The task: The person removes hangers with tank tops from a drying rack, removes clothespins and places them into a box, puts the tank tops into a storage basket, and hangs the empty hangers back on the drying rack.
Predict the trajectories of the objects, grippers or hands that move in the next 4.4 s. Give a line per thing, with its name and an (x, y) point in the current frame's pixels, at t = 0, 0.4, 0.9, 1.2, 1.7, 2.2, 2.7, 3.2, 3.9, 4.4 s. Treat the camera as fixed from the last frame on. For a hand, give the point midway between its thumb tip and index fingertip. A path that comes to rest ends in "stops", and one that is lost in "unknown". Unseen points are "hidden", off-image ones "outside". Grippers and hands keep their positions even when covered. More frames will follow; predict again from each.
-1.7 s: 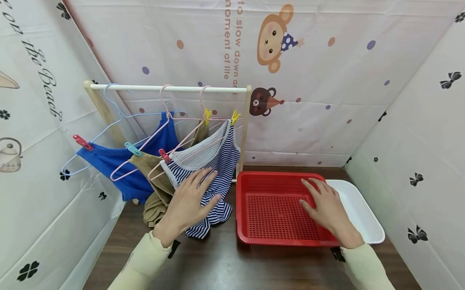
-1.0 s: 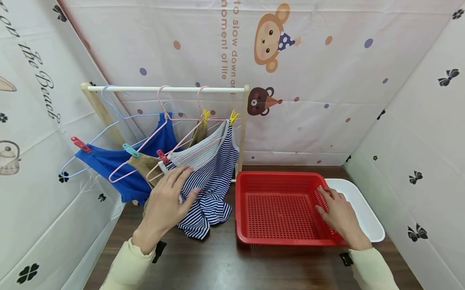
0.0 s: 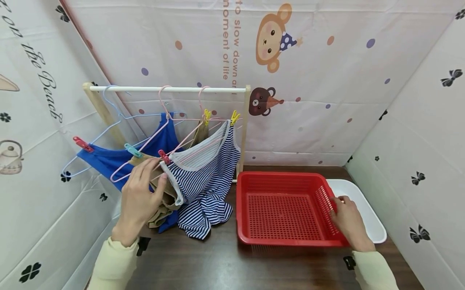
pink hanger: (200, 129) (200, 129) (200, 129) (199, 129) (198, 129) (199, 129) (200, 130) (197, 126) (190, 124) (189, 128)
red clothespin: (164, 156) (164, 156) (164, 156) (164, 157) (164, 157) (164, 157) (165, 156) (162, 156) (154, 163) (150, 171)
left hand: (160, 167) (157, 165) (167, 161) (172, 159) (175, 158) (173, 163) (170, 163) (167, 162) (163, 166) (156, 176)

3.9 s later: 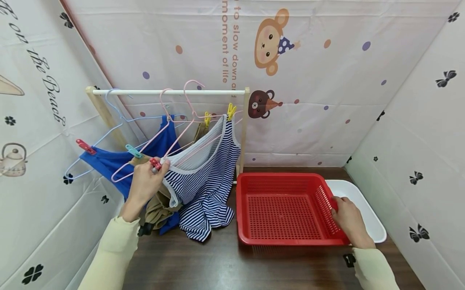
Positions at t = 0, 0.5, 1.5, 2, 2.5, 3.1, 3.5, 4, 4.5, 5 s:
pink hanger: (191, 126) (190, 129) (175, 140) (170, 146) (183, 150) (202, 147) (217, 144) (238, 142) (253, 142) (261, 137)
navy and white striped tank top: (206, 177) (206, 179) (203, 182) (202, 184) (206, 188) (216, 188) (220, 187) (228, 185) (237, 186) (242, 183)
yellow clothespin: (231, 111) (231, 114) (223, 118) (221, 122) (235, 129) (257, 134) (271, 135) (288, 138) (303, 140) (314, 137)
red clothespin: (155, 164) (152, 172) (135, 189) (131, 196) (138, 197) (151, 191) (165, 185) (184, 178) (198, 174) (202, 169)
left hand: (164, 167) (158, 177) (148, 188) (144, 194) (153, 196) (166, 193) (178, 187) (196, 183) (209, 181) (214, 177)

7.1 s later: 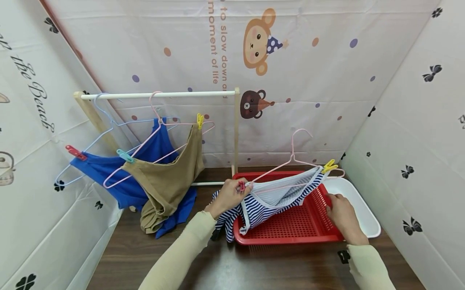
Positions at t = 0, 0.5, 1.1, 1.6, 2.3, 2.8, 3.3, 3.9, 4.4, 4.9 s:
pink hanger: (292, 164) (294, 175) (292, 181) (291, 186) stops
navy and white striped tank top: (267, 200) (265, 205) (262, 209) (259, 209) stops
yellow clothespin: (329, 167) (327, 179) (324, 184) (322, 188) stops
red clothespin: (241, 186) (243, 194) (241, 200) (237, 205) stops
left hand: (253, 190) (253, 198) (252, 202) (250, 208) (248, 208) (248, 208) (248, 207) (241, 208) (234, 210) (234, 210)
right hand: (331, 204) (331, 204) (331, 203) (331, 203) (336, 201) (334, 192) (328, 190) (329, 190) (330, 191) (335, 193)

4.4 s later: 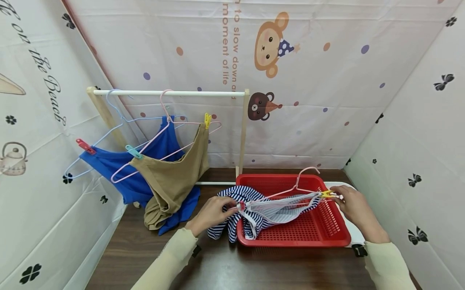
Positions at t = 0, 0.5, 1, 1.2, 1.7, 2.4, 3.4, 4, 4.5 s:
pink hanger: (296, 190) (295, 189) (293, 188) (294, 188) (295, 190) (295, 190) (294, 190) (294, 189) (297, 177)
yellow clothespin: (328, 194) (328, 195) (346, 190) (355, 195) (349, 209) hidden (352, 233) stops
right hand: (336, 196) (341, 199) (358, 196) (364, 200) (359, 213) (350, 221) (343, 187) (300, 185) (266, 192)

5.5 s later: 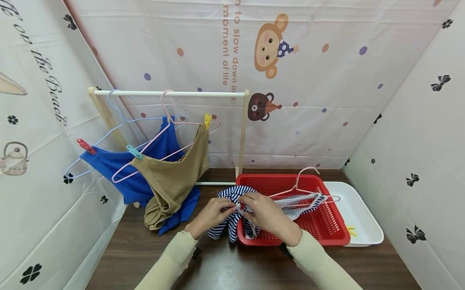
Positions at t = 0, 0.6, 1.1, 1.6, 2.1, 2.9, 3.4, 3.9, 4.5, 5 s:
navy and white striped tank top: (251, 219) (250, 219) (249, 219) (251, 214) (257, 212) (261, 212) stops
red clothespin: (243, 206) (243, 205) (243, 204) (248, 199) (259, 186) (306, 173) (338, 168) (349, 172) (350, 188) (350, 200)
right hand: (241, 209) (241, 207) (242, 207) (246, 202) (258, 189) (309, 176) (338, 171) (350, 173) (350, 191) (350, 203)

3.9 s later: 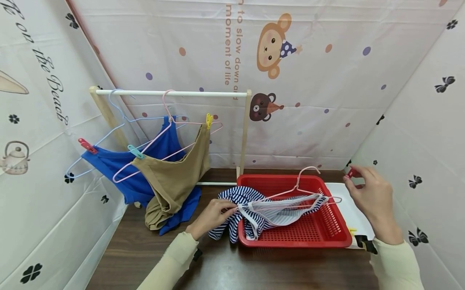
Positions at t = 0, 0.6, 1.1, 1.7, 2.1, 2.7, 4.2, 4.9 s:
red clothespin: (352, 173) (352, 189) (352, 201) (350, 210) hidden hidden hidden hidden
right hand: (353, 175) (352, 192) (352, 204) (351, 215) (351, 210) (345, 193) (321, 200) (327, 200)

